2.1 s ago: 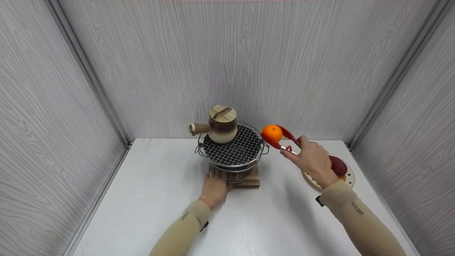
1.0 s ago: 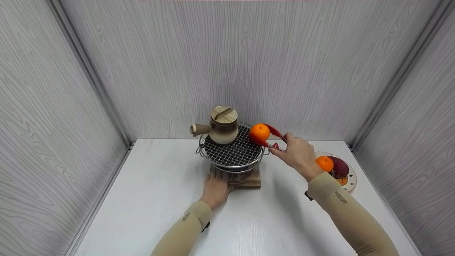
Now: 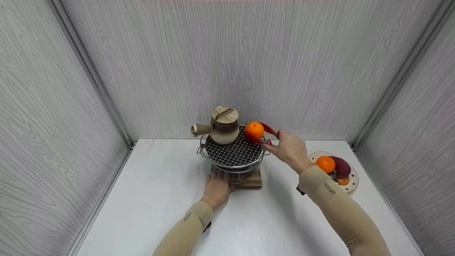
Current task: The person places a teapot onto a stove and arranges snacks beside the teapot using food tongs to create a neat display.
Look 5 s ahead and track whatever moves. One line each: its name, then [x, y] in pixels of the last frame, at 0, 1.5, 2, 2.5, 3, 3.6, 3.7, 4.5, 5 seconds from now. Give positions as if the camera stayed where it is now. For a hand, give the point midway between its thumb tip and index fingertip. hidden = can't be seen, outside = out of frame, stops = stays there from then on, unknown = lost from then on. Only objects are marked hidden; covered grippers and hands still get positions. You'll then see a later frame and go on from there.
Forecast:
red-tipped metal tongs: [269, 139] [268, 139] [274, 139] [283, 138] [290, 141] [297, 144] [298, 146] [308, 154] [314, 160]
right hand: [268, 140] [269, 138] [274, 138] [282, 137] [289, 140] [296, 145] [297, 146] [306, 155] [312, 160]

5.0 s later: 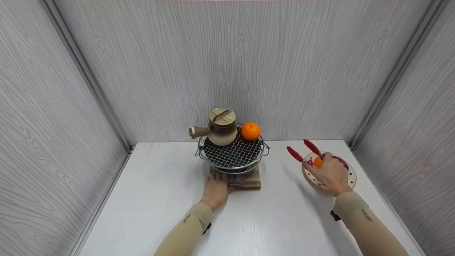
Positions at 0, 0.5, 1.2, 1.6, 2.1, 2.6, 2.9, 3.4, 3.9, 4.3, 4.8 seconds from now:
red-tipped metal tongs: [311, 159] [316, 163] [326, 166] [328, 169] [328, 170] [327, 171] [327, 173] [327, 173] [327, 173] [325, 171] [322, 169]
right hand: [310, 159] [315, 162] [325, 166] [328, 168] [327, 171] [326, 172] [327, 174] [326, 175] [326, 174] [323, 172] [321, 171]

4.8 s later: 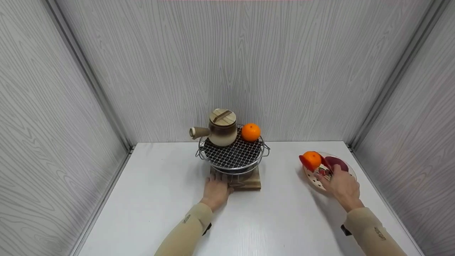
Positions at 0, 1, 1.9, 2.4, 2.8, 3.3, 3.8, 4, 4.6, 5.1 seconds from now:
red-tipped metal tongs: [322, 170] [316, 166] [309, 161] [302, 158] [296, 157] [286, 157] [279, 158] [276, 158] stops
orange tangerine: [311, 159] [304, 154] [295, 148] [286, 146] [280, 144] [270, 144] [263, 147] [260, 148] [258, 148] [256, 148]
right hand: [321, 172] [315, 164] [307, 160] [300, 157] [294, 156] [285, 156] [277, 158] stops

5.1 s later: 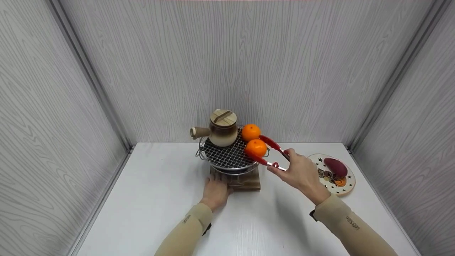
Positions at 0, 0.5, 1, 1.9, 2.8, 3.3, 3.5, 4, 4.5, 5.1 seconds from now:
red-tipped metal tongs: [274, 158] [280, 156] [287, 156] [288, 158] [296, 160] [304, 162] [308, 163] [317, 165] [325, 168] [337, 173]
right hand: [274, 159] [279, 157] [286, 157] [287, 158] [296, 161] [303, 162] [307, 162] [315, 163] [323, 165] [335, 173]

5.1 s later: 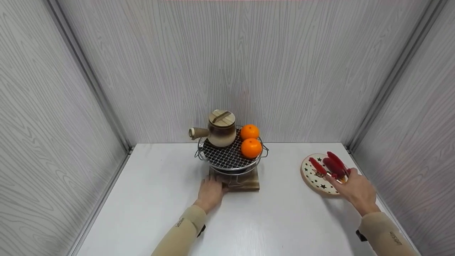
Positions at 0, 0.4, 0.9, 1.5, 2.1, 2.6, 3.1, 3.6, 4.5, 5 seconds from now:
red-tipped metal tongs: [336, 173] [341, 175] [346, 175] [347, 177] [345, 178] [342, 177] [333, 172] [322, 167] [309, 161] [297, 159]
purple sweet potato: [333, 166] [333, 166] [333, 166] [331, 166] [333, 168] [327, 165] [317, 159] [306, 154] [287, 148] [272, 145]
right hand: [334, 173] [338, 175] [343, 178] [343, 181] [342, 180] [340, 178] [334, 173] [324, 168] [309, 161] [296, 159]

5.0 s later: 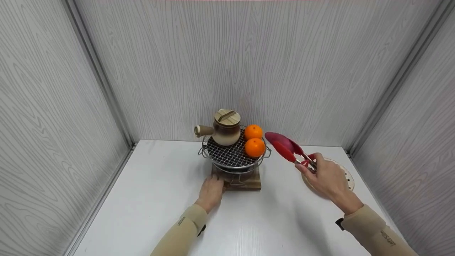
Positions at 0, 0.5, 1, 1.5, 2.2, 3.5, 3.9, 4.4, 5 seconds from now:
red-tipped metal tongs: [300, 159] [286, 157] [274, 156] [262, 159] [254, 161] stops
purple sweet potato: [281, 143] [265, 142] [253, 142] [240, 147] [233, 150] [229, 155] stops
right hand: [299, 160] [286, 158] [274, 156] [262, 160] [255, 162] [249, 161] stops

